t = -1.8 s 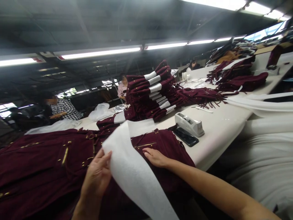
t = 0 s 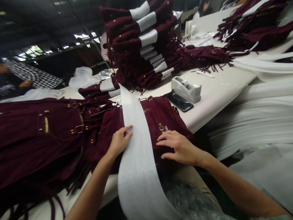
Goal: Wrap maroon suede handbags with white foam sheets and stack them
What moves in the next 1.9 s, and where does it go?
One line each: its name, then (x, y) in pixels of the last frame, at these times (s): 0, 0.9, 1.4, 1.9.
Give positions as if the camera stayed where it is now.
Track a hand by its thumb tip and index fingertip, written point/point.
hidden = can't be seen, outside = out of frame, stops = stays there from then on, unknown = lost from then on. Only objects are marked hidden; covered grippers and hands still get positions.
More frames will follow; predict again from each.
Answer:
white foam strip: (137, 153) (138, 130) (136, 128) (135, 126)
left hand: (131, 133)/(131, 127) (151, 157)/(156, 139) unknown
right hand: (161, 155)/(156, 144) (166, 158)/(159, 158) unknown

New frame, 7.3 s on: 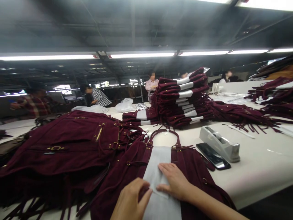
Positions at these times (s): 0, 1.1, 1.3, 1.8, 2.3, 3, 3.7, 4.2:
white foam strip: (158, 180) (162, 205) (163, 207) (161, 202) (158, 193) (156, 183) (157, 190) (157, 191)
right hand: (157, 188)/(157, 168) (168, 168)/(164, 165) (180, 151)/(177, 152) (184, 147)/(183, 146) (182, 149)/(179, 148) (163, 167)/(160, 172) (164, 204)/(155, 200) (165, 205)/(157, 205)

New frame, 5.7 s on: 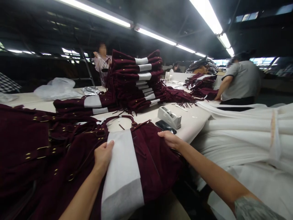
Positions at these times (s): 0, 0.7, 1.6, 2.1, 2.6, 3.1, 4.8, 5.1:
white foam strip: (122, 171) (121, 163) (117, 172) (124, 159) (128, 157) stops
maroon suede handbag: (130, 168) (132, 162) (133, 165) (126, 157) stops
left hand: (114, 143)/(114, 146) (117, 145)/(114, 148) (116, 141)/(112, 143) (116, 135)/(114, 140) (116, 135)/(116, 139) (118, 133)/(118, 138) (119, 135)/(121, 140) (123, 137)/(121, 141)
right hand: (155, 136)/(153, 141) (153, 140)/(150, 140) (152, 131)/(151, 136) (151, 129)/(149, 123) (126, 140)/(126, 131) (128, 138)/(130, 137) (132, 145)/(138, 147) (130, 150)/(137, 148)

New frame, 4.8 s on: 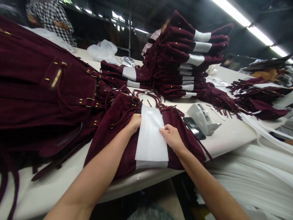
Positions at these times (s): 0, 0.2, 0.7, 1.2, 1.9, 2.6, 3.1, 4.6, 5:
white foam strip: (152, 137) (152, 138) (156, 144) (151, 140) (151, 139) (154, 138) (151, 141) stops
left hand: (148, 114)/(147, 120) (151, 117)/(148, 121) (154, 141)/(151, 140) (156, 115)/(150, 115) (151, 117)/(147, 118) (151, 117)/(148, 119) (149, 119)/(146, 122) (150, 124)/(153, 122) (153, 128)/(154, 121)
right hand: (159, 130)/(164, 134) (156, 134)/(162, 135) (176, 115)/(169, 119) (161, 133)/(162, 133) (159, 140)/(160, 140) (165, 139)/(164, 138) (166, 145)/(161, 132) (148, 138)/(149, 125) (151, 139)/(153, 128)

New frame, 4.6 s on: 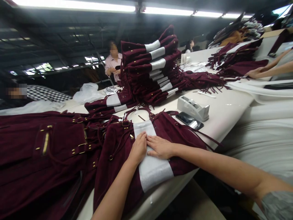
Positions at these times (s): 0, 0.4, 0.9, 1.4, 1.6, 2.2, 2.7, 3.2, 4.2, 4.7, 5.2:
white foam strip: (150, 156) (151, 156) (150, 150) (149, 147) (149, 146) (150, 147) (150, 147) (152, 153) (154, 153) stops
piece of clear tape: hidden hidden hidden hidden hidden (207, 101) (210, 114) (165, 119) (148, 132) (147, 130) (146, 130)
left hand: (145, 139)/(148, 135) (149, 141)/(148, 133) (149, 141)/(149, 134) (149, 141)/(149, 133) (149, 141)/(149, 134) (149, 140)/(149, 133) (149, 140)/(149, 133) (150, 142)/(150, 134) stops
right hand: (146, 154)/(144, 140) (150, 154)/(149, 141) (206, 139)/(199, 138) (200, 98)/(202, 101) (198, 103)/(200, 104) (210, 100)/(213, 103) (211, 113)/(214, 116) (165, 118)/(168, 120) (148, 127)/(149, 129) (147, 129)/(149, 131) (148, 130)/(152, 133)

